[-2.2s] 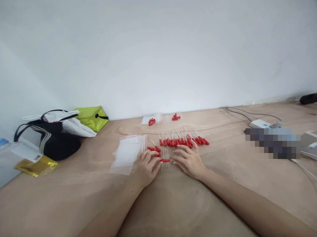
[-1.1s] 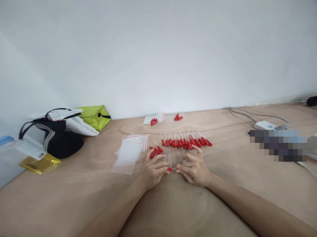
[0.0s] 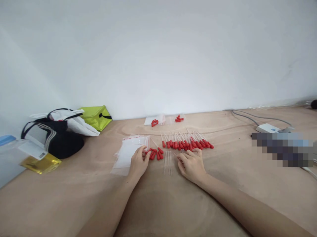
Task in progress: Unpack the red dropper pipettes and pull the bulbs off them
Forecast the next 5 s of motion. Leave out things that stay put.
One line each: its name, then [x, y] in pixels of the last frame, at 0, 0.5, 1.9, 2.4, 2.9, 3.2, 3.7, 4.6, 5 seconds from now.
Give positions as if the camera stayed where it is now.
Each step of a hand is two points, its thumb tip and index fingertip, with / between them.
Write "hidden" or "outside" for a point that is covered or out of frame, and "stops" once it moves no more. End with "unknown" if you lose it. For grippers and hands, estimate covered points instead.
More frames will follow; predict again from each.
clear glass pipette tube: [176, 157] [170, 161] hidden hidden hidden hidden hidden hidden hidden
red dropper bulb: [160, 150] [160, 150] hidden [167, 169] [166, 171] [151, 157] [148, 149] hidden hidden
clear glass pipette tube: [156, 144] [156, 144] [171, 158] [175, 170] [174, 171] [177, 157] [173, 159] hidden hidden
red dropper bulb: [164, 144] [164, 144] [164, 144] [164, 144] [164, 144] [164, 144] [164, 144] [160, 149] [159, 151]
clear glass pipette tube: [162, 137] [162, 137] [162, 137] [162, 137] [162, 137] [162, 137] [162, 137] [164, 136] [170, 148]
left hand: [149, 152]/[148, 148] [150, 152]/[149, 152] [166, 164]/[171, 162] [167, 171]/[167, 172] [164, 171]/[166, 175] [149, 158]/[152, 155] [149, 151]/[146, 149] [164, 140]/[160, 143] [157, 149]/[157, 149]
right hand: [181, 159]/[178, 160] [168, 170]/[172, 159] [175, 168]/[172, 158] [179, 168]/[177, 169] [178, 169]/[178, 171] [182, 160]/[179, 159] [177, 160]/[175, 158] [179, 157]/[177, 151] [178, 160]/[179, 145]

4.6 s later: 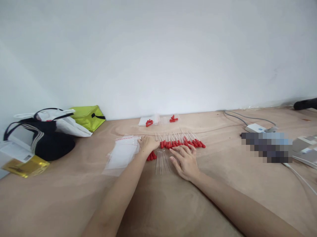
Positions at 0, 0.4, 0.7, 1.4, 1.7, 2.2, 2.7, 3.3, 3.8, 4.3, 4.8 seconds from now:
red dropper bulb: [154, 150] [152, 152] [160, 164] [161, 169] [161, 171] [145, 162] [141, 152] hidden hidden hidden hidden
clear glass pipette tube: [158, 137] [163, 149] [168, 165] [167, 169] [167, 171] [170, 157] [169, 156] hidden hidden hidden hidden
red dropper bulb: hidden hidden hidden hidden hidden hidden [162, 145] [162, 145] [157, 144] [161, 162] [161, 167]
clear glass pipette tube: hidden hidden hidden hidden hidden hidden [161, 138] [161, 138] [159, 136] [169, 162] [168, 167]
left hand: [158, 140]/[154, 143] [150, 150]/[151, 150] [159, 165]/[159, 166] [161, 169]/[161, 170] [160, 170]/[160, 172] [143, 162]/[147, 159] [143, 152]/[141, 149] [155, 150]/[154, 150] [157, 146]/[155, 148] [157, 163]/[158, 162] [162, 168]/[161, 168]
right hand: [172, 158]/[170, 151] [171, 160]/[171, 145] [167, 167]/[165, 160] [169, 169]/[168, 169] [169, 170]/[168, 170] [176, 160]/[173, 158] [175, 159]/[171, 158] [167, 173]/[168, 160] [170, 162]/[170, 155] [171, 164]/[168, 158] [171, 167]/[169, 167]

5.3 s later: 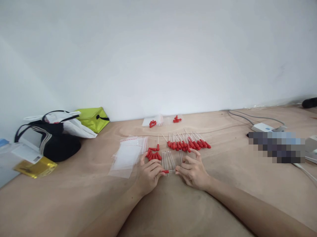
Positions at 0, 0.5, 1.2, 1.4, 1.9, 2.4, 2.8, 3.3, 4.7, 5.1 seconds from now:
red dropper bulb: [165, 172] [145, 152] hidden hidden hidden hidden hidden hidden hidden hidden
clear glass pipette tube: [173, 171] [179, 156] [173, 160] hidden hidden hidden hidden hidden hidden hidden
red dropper bulb: [158, 147] [158, 147] [158, 147] [158, 146] [151, 149] [162, 163] [163, 162] [167, 164] [143, 150] hidden
clear glass pipette tube: [158, 140] [158, 140] [158, 140] [158, 139] [156, 137] [172, 155] [174, 160] [175, 163] [175, 158] hidden
left hand: [166, 171]/[164, 174] [143, 154]/[145, 152] [157, 147]/[153, 148] [162, 145]/[156, 148] [153, 147]/[152, 150] [163, 163]/[162, 164] [165, 162]/[164, 163] [169, 164]/[169, 164] [144, 149]/[143, 145] [154, 151]/[154, 152]
right hand: [177, 170]/[176, 171] [184, 158]/[180, 155] [173, 169]/[173, 159] [172, 175]/[172, 158] [174, 165]/[176, 162] [181, 160]/[179, 152] [178, 163]/[175, 155] [178, 162]/[177, 162] [174, 166]/[174, 157] [176, 172]/[176, 158]

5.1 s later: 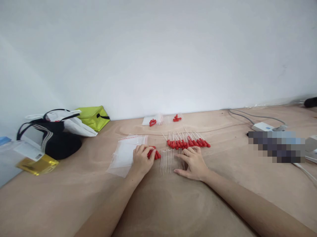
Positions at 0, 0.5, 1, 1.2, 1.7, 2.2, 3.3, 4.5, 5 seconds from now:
red dropper bulb: [170, 144] [170, 143] [165, 162] [167, 162] [169, 167] [168, 168] [144, 150] hidden hidden
clear glass pipette tube: [169, 136] [169, 135] [175, 160] [176, 162] [177, 167] [175, 168] [175, 158] hidden hidden
red dropper bulb: hidden hidden hidden hidden hidden hidden hidden [160, 157] [165, 161]
clear glass pipette tube: hidden hidden hidden hidden hidden hidden hidden [171, 153] [173, 161]
left hand: [154, 149]/[154, 151] [174, 143]/[170, 146] [161, 162]/[160, 161] [164, 163]/[162, 162] [168, 166]/[169, 167] [165, 167]/[167, 169] [148, 148]/[146, 147] [159, 157]/[158, 159] [167, 164]/[166, 157]
right hand: [175, 171]/[175, 157] [178, 167]/[177, 160] [178, 163]/[176, 152] [176, 165]/[173, 161] [177, 167]/[176, 166] [178, 168]/[178, 168] [175, 167]/[175, 160] [178, 158]/[176, 148] [176, 161]/[173, 159]

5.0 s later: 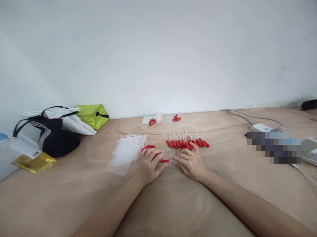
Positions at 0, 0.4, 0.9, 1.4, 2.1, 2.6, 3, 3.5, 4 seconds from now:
red dropper bulb: [164, 161] [166, 163] [166, 165] [150, 149] [145, 150] hidden hidden hidden hidden
clear glass pipette tube: [173, 161] [173, 163] [173, 165] [179, 154] [176, 157] hidden hidden hidden hidden
red dropper bulb: hidden hidden hidden hidden [170, 144] [170, 143] [165, 143] [165, 161] [166, 167]
clear glass pipette tube: hidden hidden hidden hidden [169, 135] [170, 135] [168, 134] [174, 161] [173, 167]
left hand: [166, 163]/[165, 157] [166, 163]/[168, 163] [165, 163]/[167, 167] [147, 153]/[150, 147] [149, 150]/[147, 148] [173, 144]/[167, 146] [165, 146]/[162, 148] [163, 162]/[162, 161] [166, 167]/[167, 167]
right hand: [176, 161]/[172, 159] [176, 162]/[173, 161] [177, 165]/[175, 165] [184, 156]/[180, 155] [175, 164]/[176, 157] [172, 178]/[174, 156] [183, 153]/[181, 146] [177, 161]/[172, 157] [178, 166]/[176, 167]

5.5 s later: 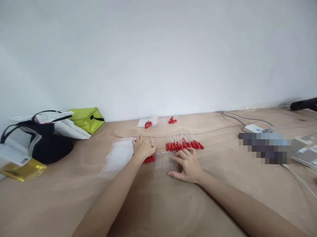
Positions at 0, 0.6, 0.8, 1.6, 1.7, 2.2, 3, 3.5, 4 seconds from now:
red dropper bulb: [153, 147] [152, 158] [155, 168] [162, 172] [162, 172] [147, 167] hidden hidden hidden
clear glass pipette tube: [152, 140] [162, 159] [164, 166] [168, 172] [167, 172] [179, 160] [174, 161] hidden hidden
left hand: [155, 145]/[149, 146] [155, 158]/[154, 160] [158, 167]/[156, 168] [161, 171]/[162, 174] [160, 172]/[162, 175] [146, 167]/[151, 165] [162, 150]/[158, 152] [170, 144]/[166, 148] [168, 143]/[165, 146]
right hand: [169, 174]/[171, 159] [175, 162]/[177, 148] [171, 169]/[169, 159] [172, 171]/[170, 172] [172, 171]/[171, 172] [183, 161]/[180, 161] [173, 166]/[174, 159] [174, 166]/[174, 158] [178, 161]/[174, 156]

